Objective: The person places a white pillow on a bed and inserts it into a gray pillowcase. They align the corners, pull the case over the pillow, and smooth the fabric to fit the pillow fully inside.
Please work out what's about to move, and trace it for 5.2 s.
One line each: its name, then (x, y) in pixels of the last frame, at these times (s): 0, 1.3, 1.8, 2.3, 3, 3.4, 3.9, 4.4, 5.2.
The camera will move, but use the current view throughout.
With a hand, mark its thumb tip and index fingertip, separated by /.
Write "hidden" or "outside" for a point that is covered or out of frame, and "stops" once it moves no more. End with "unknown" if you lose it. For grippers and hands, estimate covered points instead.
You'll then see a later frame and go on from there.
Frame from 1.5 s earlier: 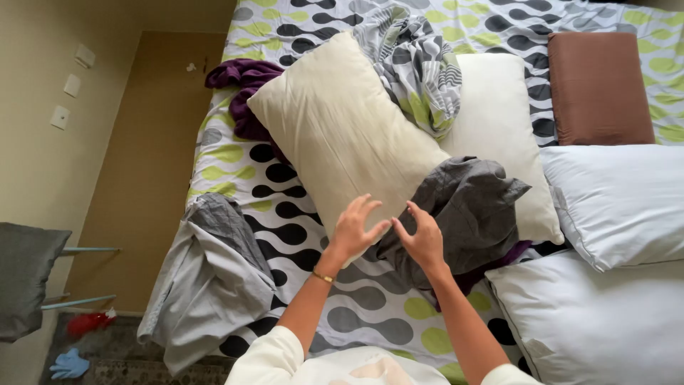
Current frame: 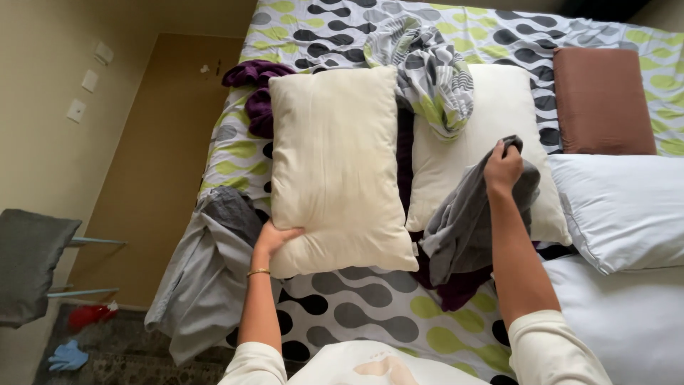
cream white pillow: (338, 171) (329, 197) (314, 228) (312, 235) stops
two-tone gray pillowcase: (208, 273) (208, 273) (208, 273) (208, 273) (218, 265) (205, 270) (245, 200) (297, 182) (278, 228)
left hand: (308, 233)/(288, 217) (299, 259)/(285, 248) (278, 289)/(267, 281) (239, 241)/(221, 246) (244, 242)/(222, 248) (221, 216)/(221, 215) (212, 169)/(210, 159) (269, 213)/(263, 199) (265, 238)/(261, 234)
right hand: (503, 141)/(499, 149) (360, 249)/(385, 245) (348, 284)/(384, 274) (295, 271)/(313, 241) (311, 274)/(329, 244) (313, 267)/(323, 237) (299, 215)/(315, 191) (347, 202)/(343, 184) (295, 308)/(297, 299)

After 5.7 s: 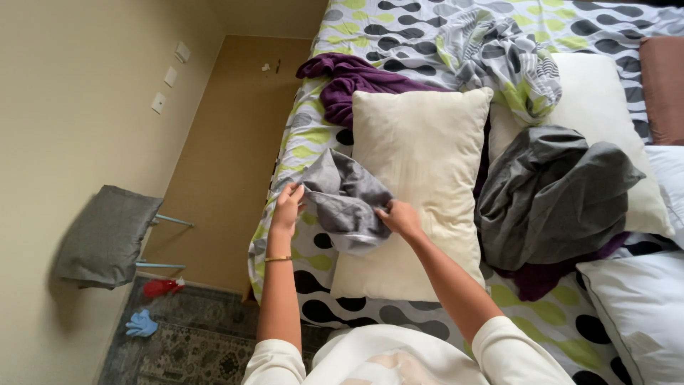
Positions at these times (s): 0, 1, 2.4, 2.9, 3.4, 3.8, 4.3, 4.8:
two-tone gray pillowcase: (344, 201) (397, 125) (402, 134) (396, 135) (393, 139) (389, 151) (397, 152) (396, 149)
left hand: (302, 185)/(305, 184) (320, 155)/(320, 152) (387, 96)/(384, 96) (397, 97)/(396, 99) (362, 103)/(359, 108) (332, 131)/(330, 132) (383, 139)/(385, 134) (380, 122)/(381, 122)
right hand: (375, 212)/(387, 213) (445, 183)/(442, 186) (408, 162)/(409, 161) (405, 161)/(408, 166) (432, 171)/(432, 169) (486, 170)/(487, 169) (402, 170)/(408, 173) (404, 170)/(406, 172)

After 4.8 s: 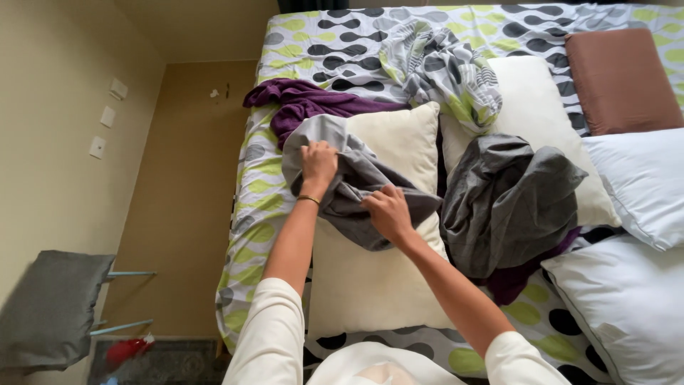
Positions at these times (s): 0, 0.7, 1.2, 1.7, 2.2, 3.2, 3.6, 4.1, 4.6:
two-tone gray pillowcase: (353, 184) (368, 188) (366, 190) (376, 190) (378, 188) (378, 202) (381, 198) stops
left hand: (335, 155)/(335, 154) (322, 158)/(318, 141) (328, 157)/(330, 158) (301, 193)/(295, 194) (355, 174)/(352, 163) (320, 173)/(313, 149) (350, 192)/(320, 181) (351, 209)/(333, 204) (329, 221)/(315, 220)
right hand: (363, 205)/(365, 208) (410, 174)/(408, 171) (388, 199)/(389, 203) (451, 191)/(446, 184) (380, 216)/(385, 215) (426, 231)/(426, 218) (431, 173)/(433, 171) (397, 202)/(397, 204) (389, 235)/(391, 212)

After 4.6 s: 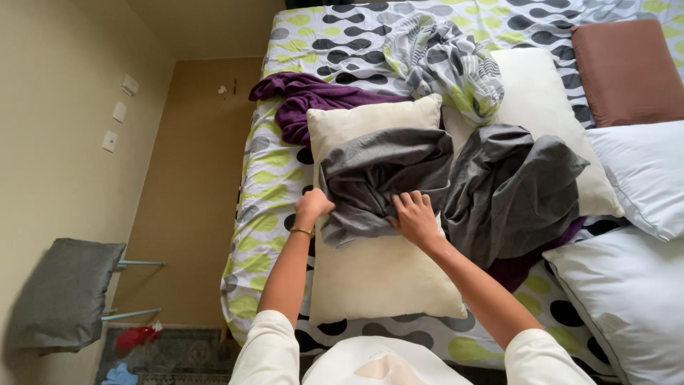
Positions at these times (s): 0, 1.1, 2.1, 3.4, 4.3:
left hand: (333, 205)/(320, 205) (325, 181)/(320, 180) (370, 129)/(367, 132) (373, 150)/(361, 145) (363, 161)/(362, 166)
right hand: (393, 220)/(395, 196) (420, 225)/(417, 224) (393, 161)/(405, 163) (396, 205)/(401, 209) (415, 157)/(420, 158)

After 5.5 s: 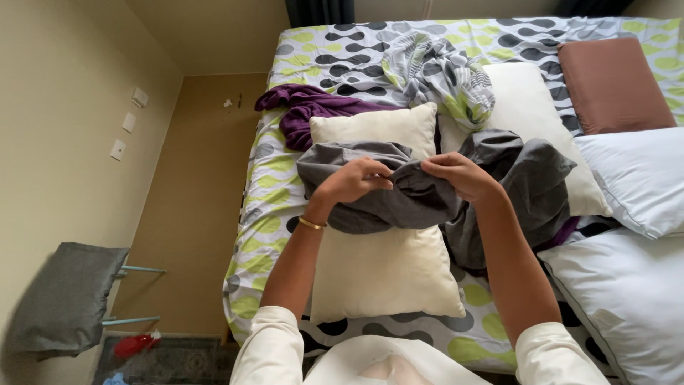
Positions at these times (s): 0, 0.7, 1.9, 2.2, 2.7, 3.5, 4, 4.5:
two-tone gray pillowcase: (383, 190) (371, 188) (379, 171) (393, 128) (377, 202) (377, 116) (382, 158) (377, 164)
left hand: (389, 182)/(392, 178) (382, 149)/(387, 153) (354, 114)/(357, 112) (295, 71)/(299, 69) (348, 177)/(342, 181) (302, 66)/(302, 74) (291, 149)/(293, 151) (378, 219)/(375, 195)
right hand: (425, 164)/(417, 170) (407, 175)/(405, 172) (456, 149)/(451, 138) (479, 88)/(478, 91) (406, 182)/(412, 184) (441, 59)/(438, 58) (440, 203)/(441, 206) (415, 207)/(436, 215)

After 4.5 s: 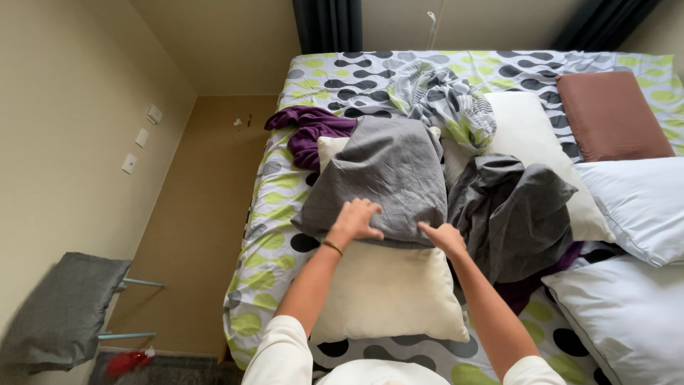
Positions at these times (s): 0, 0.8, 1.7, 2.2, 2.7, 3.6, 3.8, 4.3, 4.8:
two-tone gray pillowcase: (381, 182) (388, 178) (386, 178) (397, 171) (398, 165) (399, 193) (396, 200) (399, 196) (395, 183)
left hand: (381, 236)/(378, 212) (385, 158)/(380, 154) (397, 176)/(393, 179) (403, 157)/(398, 155) (402, 150)/(398, 151) (374, 201)/(373, 200) (394, 203)/(391, 203) (391, 173)/(380, 173) (403, 219)/(392, 216)
right hand: (418, 225)/(439, 234) (437, 174)/(451, 166) (414, 218)/(409, 193) (436, 214)/(432, 202) (405, 189)/(404, 190) (420, 244)/(429, 236) (401, 239)/(416, 230) (443, 192)/(457, 185) (404, 237)/(406, 232)

